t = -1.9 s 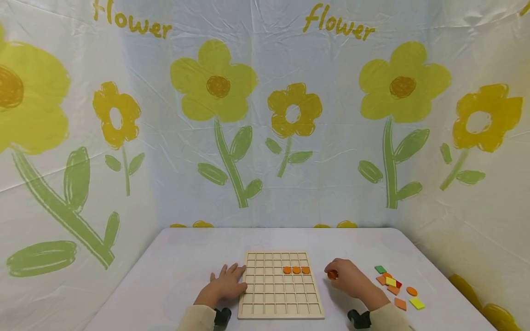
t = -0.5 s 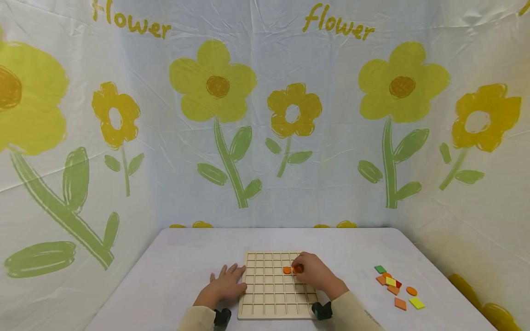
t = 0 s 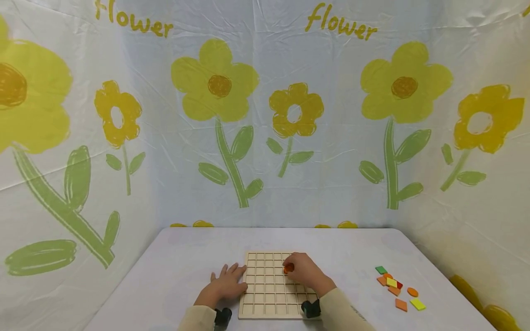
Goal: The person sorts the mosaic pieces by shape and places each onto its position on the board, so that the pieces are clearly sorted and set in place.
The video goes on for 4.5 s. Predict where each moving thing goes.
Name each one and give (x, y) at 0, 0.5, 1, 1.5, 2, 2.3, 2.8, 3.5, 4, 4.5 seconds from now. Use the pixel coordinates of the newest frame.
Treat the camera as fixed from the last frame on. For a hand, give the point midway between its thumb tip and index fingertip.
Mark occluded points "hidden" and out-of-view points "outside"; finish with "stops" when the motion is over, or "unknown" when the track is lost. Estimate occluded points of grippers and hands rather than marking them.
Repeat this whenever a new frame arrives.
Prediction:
orange round mosaic piece: (289, 268) (281, 269) stops
right hand: (287, 272) (280, 273) (277, 273) (277, 274) (281, 274) (289, 275) (309, 279) (337, 282) (358, 281) (379, 283)

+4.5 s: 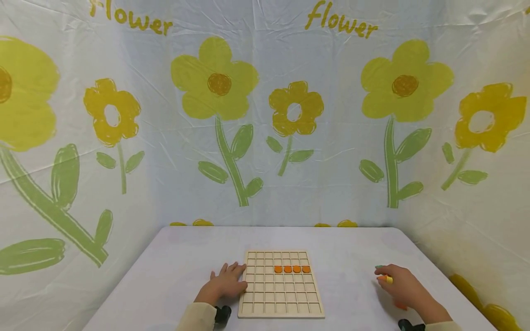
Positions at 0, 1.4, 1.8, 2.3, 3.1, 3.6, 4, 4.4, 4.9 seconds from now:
orange round mosaic piece: hidden (412, 289) (410, 287) (408, 282) (379, 275) (357, 273) (343, 271) (329, 270) (314, 269)
right hand: (378, 282) (408, 296) (408, 295) (405, 291) (376, 278) (354, 277) (341, 276) (326, 275) (311, 274)

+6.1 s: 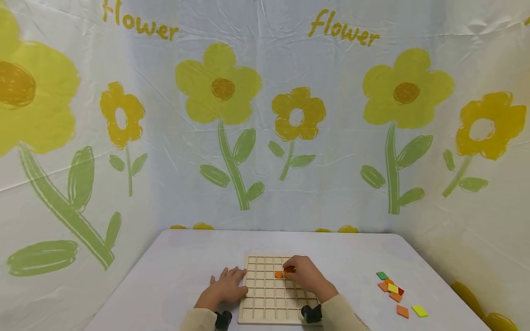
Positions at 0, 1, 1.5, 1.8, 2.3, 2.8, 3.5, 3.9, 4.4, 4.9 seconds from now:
orange round mosaic piece: (290, 269) (273, 270) (269, 273) stops
right hand: (285, 274) (270, 275) (268, 278) (268, 279) (267, 278) (276, 275) (298, 274) (311, 275) (331, 275) (350, 274)

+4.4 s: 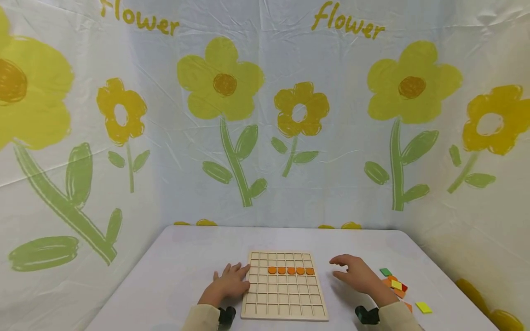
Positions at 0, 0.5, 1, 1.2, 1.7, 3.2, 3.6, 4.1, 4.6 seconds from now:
orange round mosaic piece: (392, 279) hidden hidden hidden hidden (389, 273) (373, 268) (357, 266) (342, 266)
right hand: (333, 271) (353, 271) (373, 270) (381, 272) (392, 279) (390, 275) (373, 273) (354, 269) (339, 270)

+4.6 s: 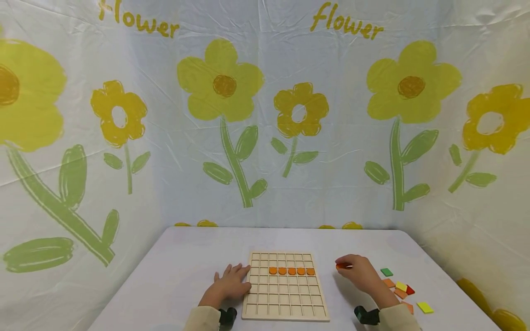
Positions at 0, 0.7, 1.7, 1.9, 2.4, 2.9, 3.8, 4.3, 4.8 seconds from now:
orange round mosaic piece: (342, 266) (321, 266) (291, 269) (285, 269) (274, 269) (268, 269) (263, 271) stops
right hand: (340, 270) (318, 271) (286, 275) (281, 275) (269, 273) (264, 273) stops

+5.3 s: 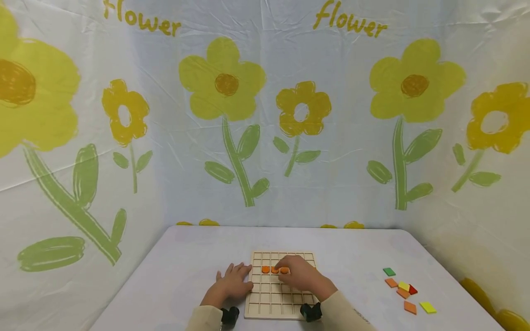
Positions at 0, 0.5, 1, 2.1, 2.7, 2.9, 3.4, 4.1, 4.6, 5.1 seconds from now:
yellow square mosaic piece: (403, 286) (403, 286) (403, 286) hidden hidden hidden (403, 286) (408, 287) (401, 286) (380, 282)
right hand: (277, 275) (301, 276) (322, 278) (363, 281) (384, 283) (389, 286) (398, 292) (404, 293) (400, 294) (383, 287)

